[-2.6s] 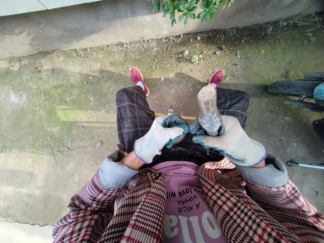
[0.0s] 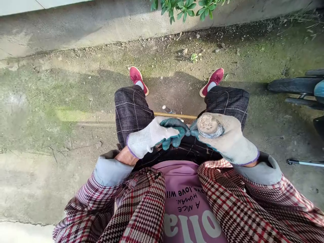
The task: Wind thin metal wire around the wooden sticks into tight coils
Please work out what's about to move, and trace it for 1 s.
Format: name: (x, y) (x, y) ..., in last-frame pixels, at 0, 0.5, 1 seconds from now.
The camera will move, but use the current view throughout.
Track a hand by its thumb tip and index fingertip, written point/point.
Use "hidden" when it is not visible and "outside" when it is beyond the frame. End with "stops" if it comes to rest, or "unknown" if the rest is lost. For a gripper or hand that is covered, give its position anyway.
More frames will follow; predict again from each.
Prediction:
thick wooden stick with large wire coil: (211, 128) (204, 115) (210, 107)
thin wooden stick with small wire coil: (167, 109) (164, 110) (160, 110)
left hand: (182, 130)/(182, 134) (184, 134)/(187, 132) (180, 126)/(178, 127)
right hand: (192, 137)/(194, 130) (188, 134)/(194, 133) (202, 108)/(199, 106)

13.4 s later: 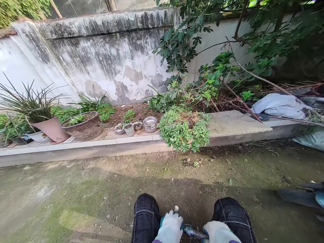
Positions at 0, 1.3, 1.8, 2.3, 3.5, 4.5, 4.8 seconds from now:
thick wooden stick with large wire coil: (195, 233) (187, 210) (191, 204) (184, 215) (198, 208) (222, 196) (233, 195)
thin wooden stick with small wire coil: (176, 211) (172, 204) (180, 206) (176, 216) (176, 222) (149, 211) (148, 209)
left hand: (181, 235)/(180, 224) (182, 216)/(181, 217) (172, 208)/(171, 198) (186, 225)/(184, 219) (183, 210)/(180, 208) (152, 191)/(155, 184) (149, 194)/(152, 191)
right hand: outside/(206, 241) (193, 221)/(195, 226) (194, 215)/(201, 225) (189, 228)/(195, 238) (198, 208)/(198, 218) (222, 198)/(216, 199) (232, 199)/(225, 199)

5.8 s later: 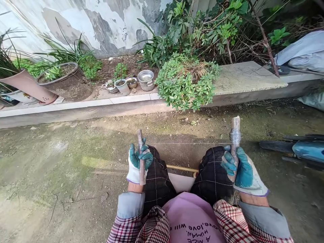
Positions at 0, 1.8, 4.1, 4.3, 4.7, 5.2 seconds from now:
thick wooden stick with large wire coil: (235, 147) hidden (249, 149) (245, 149) (240, 150) (201, 151)
thin wooden stick with small wire coil: (141, 157) (135, 150) (171, 134) stops
left hand: (137, 144)/(143, 140) (143, 146)/(140, 145) unknown

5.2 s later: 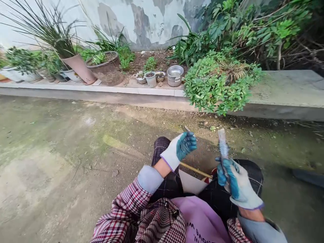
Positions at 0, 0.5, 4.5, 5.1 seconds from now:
thick wooden stick with large wire coil: (224, 157) (206, 164) hidden (198, 151)
left hand: (190, 134)/(195, 136) (203, 159)/(201, 156) (182, 144)/(179, 149) (191, 156)/(193, 154)
right hand: (224, 161)/(219, 162) (205, 167)/(207, 171) unknown

